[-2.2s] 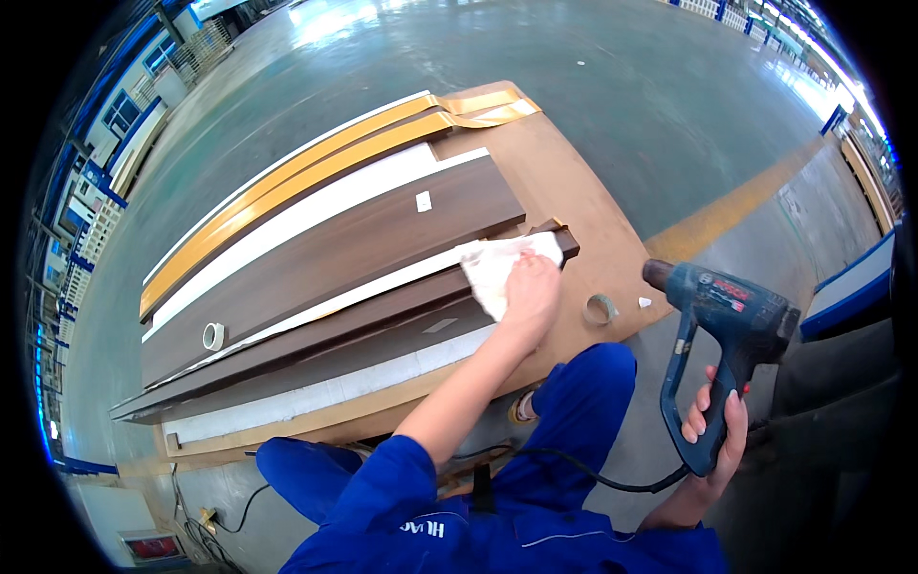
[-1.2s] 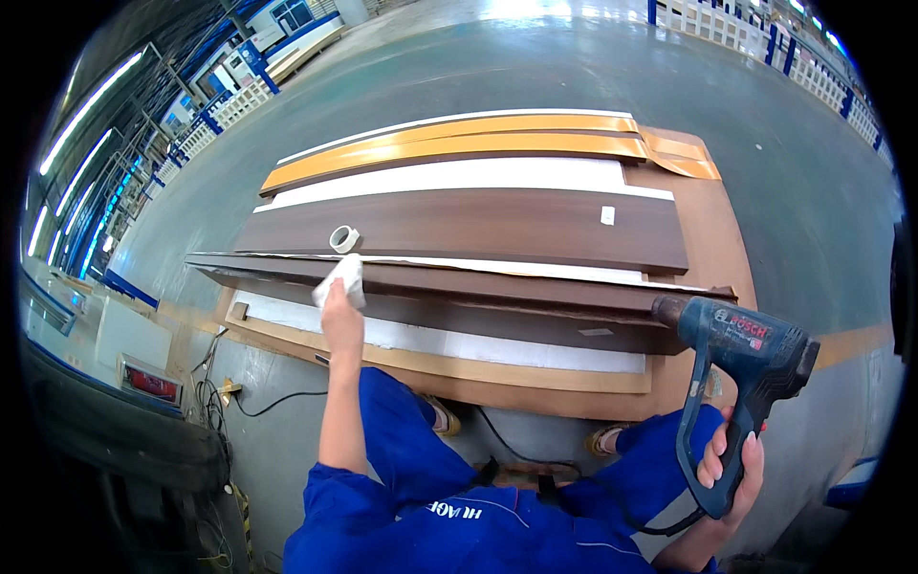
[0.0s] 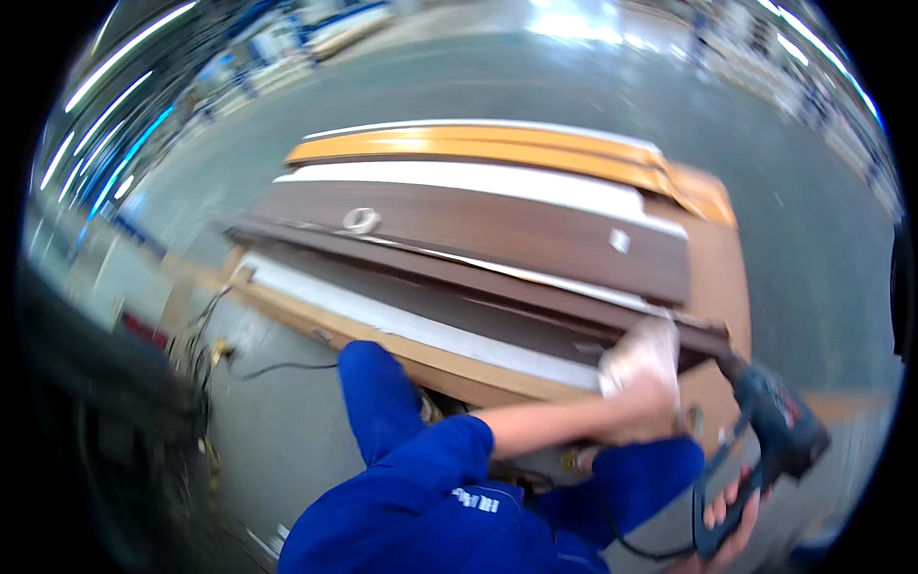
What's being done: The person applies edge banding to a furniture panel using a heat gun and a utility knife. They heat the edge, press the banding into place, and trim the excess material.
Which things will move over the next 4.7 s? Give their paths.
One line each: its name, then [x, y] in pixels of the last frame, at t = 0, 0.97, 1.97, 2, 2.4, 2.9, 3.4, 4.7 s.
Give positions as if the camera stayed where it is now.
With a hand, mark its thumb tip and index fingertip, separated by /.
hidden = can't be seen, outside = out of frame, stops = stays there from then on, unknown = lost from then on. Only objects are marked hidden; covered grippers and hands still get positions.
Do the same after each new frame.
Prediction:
blue Bosch heat gun: [775, 419] [570, 243] [195, 373] [202, 377] [205, 374] [198, 374] [186, 341] [588, 423]
white cloth rag: [640, 359] [366, 339] [357, 319] stops
small brown wooden block: [244, 273] [244, 273] [244, 273] [244, 273] [244, 273] [214, 271] [435, 421] [713, 406]
left hand: [652, 407]/[650, 402] [357, 322]/[367, 329] [201, 358]/[205, 352] [206, 365]/[211, 359] [214, 366]/[214, 363] [207, 365]/[210, 362] [198, 326]/[199, 328] [571, 491]/[570, 475]
right hand: [759, 493]/[748, 465] [617, 416]/[582, 323] [236, 304]/[227, 288] [249, 293]/[243, 277] [250, 288]/[237, 274] [258, 271]/[252, 270] [423, 428]/[429, 419] [729, 430]/[730, 410]

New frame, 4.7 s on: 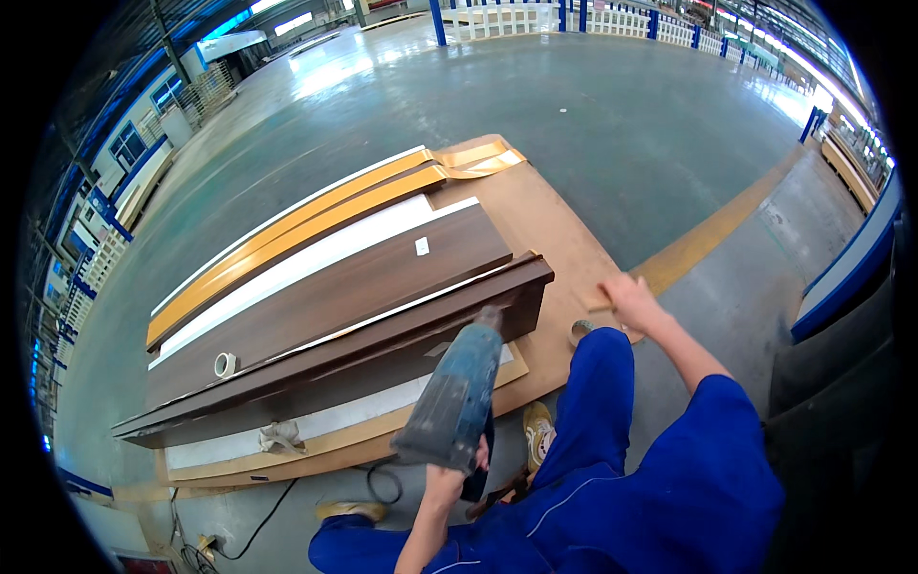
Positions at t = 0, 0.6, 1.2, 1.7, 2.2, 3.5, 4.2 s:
blue Bosch heat gun: [456, 395] [434, 401] [470, 409] [458, 405] [477, 398] [411, 438] [388, 445]
small brown wooden block: [595, 296] [524, 274] [508, 268] [512, 266] [569, 251] [452, 294] [421, 307]
left hand: [486, 451]/[480, 439] [468, 455]/[457, 435] [489, 456]/[481, 447] [476, 453]/[471, 447] [491, 446]/[488, 442] [440, 476]/[427, 461] [420, 490]/[401, 463]
right hand: [616, 304]/[603, 290] [544, 267]/[531, 251] [541, 272]/[522, 265] [547, 268]/[524, 257] [593, 253]/[573, 241] [500, 281]/[478, 270] [478, 288]/[459, 282]

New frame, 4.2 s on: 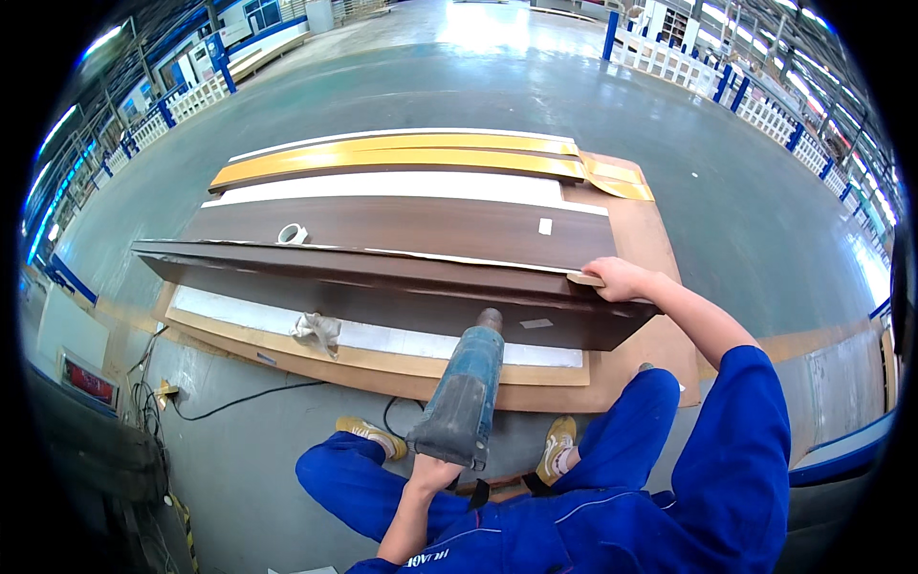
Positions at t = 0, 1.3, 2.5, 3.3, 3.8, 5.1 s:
blue Bosch heat gun: [463, 392] [403, 385] [330, 356] [253, 340] [253, 344] [200, 314]
small brown wooden block: [585, 278] [519, 282] [452, 278] [393, 262] [372, 263] [297, 255]
left hand: [471, 449]/[468, 414] [401, 444]/[402, 419] [318, 403]/[325, 380] [250, 385]/[249, 377] [248, 383]/[249, 376] [192, 348]/[196, 333]
right hand: [600, 290]/[585, 276] [534, 292]/[521, 275] [465, 286]/[454, 269] [403, 270]/[398, 262] [380, 272]/[380, 261] [300, 265]/[302, 253]

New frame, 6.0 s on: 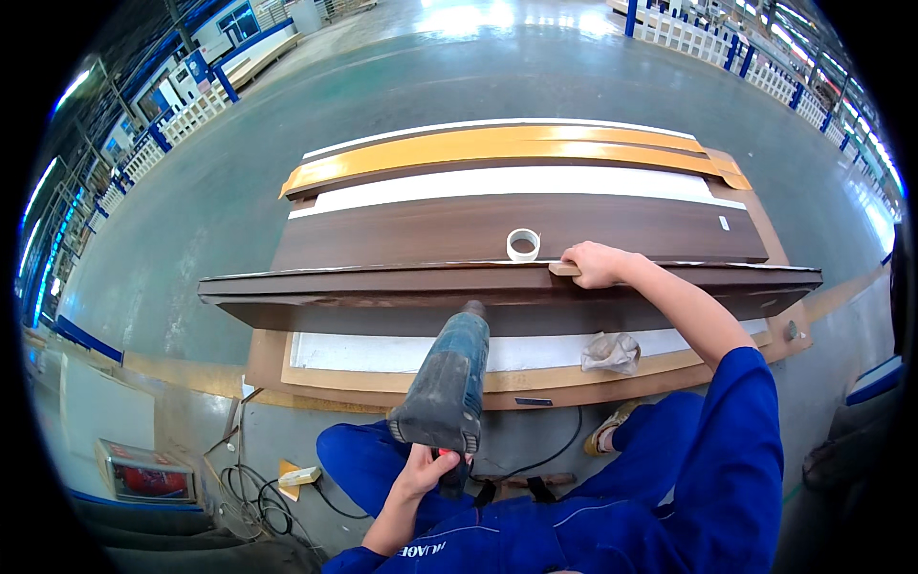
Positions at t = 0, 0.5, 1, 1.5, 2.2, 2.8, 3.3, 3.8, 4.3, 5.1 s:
blue Bosch heat gun: [448, 385] [397, 386] [354, 381] [342, 381] [291, 363] [254, 351] [242, 356] [220, 348] [205, 340] [199, 336]
small brown wooden block: [565, 268] [498, 270] [486, 263] [446, 273] [408, 277] [400, 267] [368, 280] [333, 275] [316, 275] [272, 276]
left hand: [456, 458]/[463, 438] [427, 445]/[422, 430] [386, 441]/[382, 407] [382, 429]/[368, 407] [309, 412]/[304, 401] [275, 399]/[270, 382] [256, 396]/[253, 392] [233, 386]/[232, 373] [221, 371]/[220, 359] [214, 362]/[213, 352]
right hand: [580, 278]/[568, 267] [514, 276]/[507, 267] [499, 268]/[498, 262] [469, 281]/[471, 279] [420, 284]/[423, 278] [408, 279]/[407, 267] [375, 289]/[379, 278] [341, 283]/[347, 275] [322, 282]/[330, 275] [275, 283]/[280, 274]

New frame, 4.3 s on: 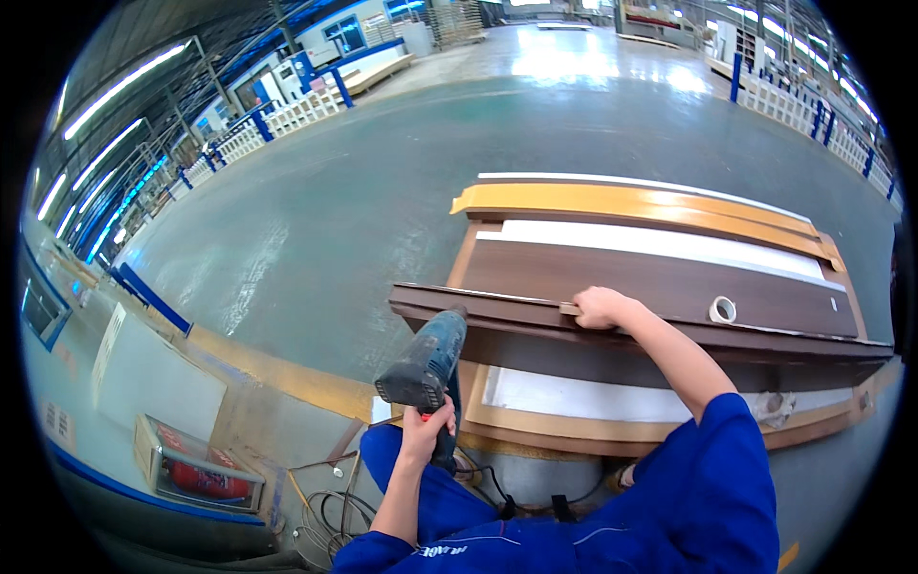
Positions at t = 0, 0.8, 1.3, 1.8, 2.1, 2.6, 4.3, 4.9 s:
blue Bosch heat gun: [427, 362] [395, 352] [392, 356] [381, 358] [379, 361] [376, 361] [334, 381] [338, 373]
small brown wooden block: [571, 309] [497, 298] [473, 295] [447, 294] [430, 287] [409, 282] [376, 343] [557, 408]
left hand: [452, 406]/[445, 390] [420, 390]/[416, 376] [415, 391]/[411, 378] [407, 392]/[401, 379] [404, 393]/[399, 381] [401, 393]/[397, 380] [352, 395]/[355, 382] [354, 385]/[357, 375]
right hand: [583, 318]/[583, 311] [517, 308]/[514, 298] [494, 304]/[498, 297] [468, 300]/[472, 292] [450, 294]/[458, 289] [428, 289]/[439, 285] [406, 347]/[386, 319] [554, 409]/[553, 389]

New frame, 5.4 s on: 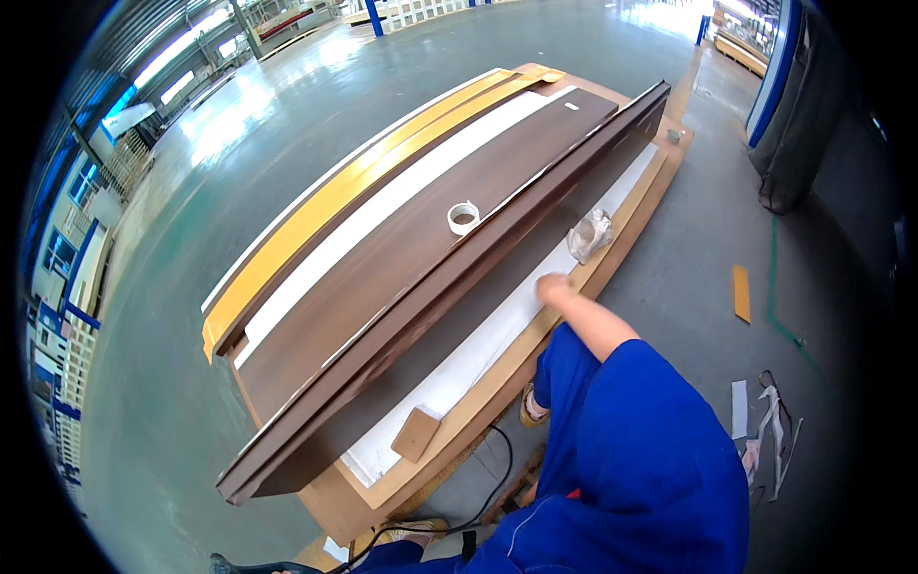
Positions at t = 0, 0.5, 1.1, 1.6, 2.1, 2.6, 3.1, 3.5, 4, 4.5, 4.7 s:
blue Bosch heat gun: [237, 567] [289, 549] [338, 490] outside outside [353, 572] [341, 537] [329, 545] hidden hidden hidden
left hand: [263, 568]/[254, 555] outside/[350, 568] [405, 550]/[375, 507] outside outside [377, 563]/[366, 569] [363, 542]/[352, 542] [377, 513]/[365, 510] [421, 476]/[412, 468] [378, 517]/[372, 511] [361, 530]/[357, 524]
right hand: [552, 290]/[554, 286] [600, 234]/[612, 230] [587, 243]/[590, 235] [593, 243]/[595, 240] [516, 332]/[511, 329] [543, 369]/[541, 367] [539, 416]/[540, 413] [540, 458]/[538, 451] [508, 464]/[508, 460] [515, 465]/[520, 459] [530, 417]/[536, 418]

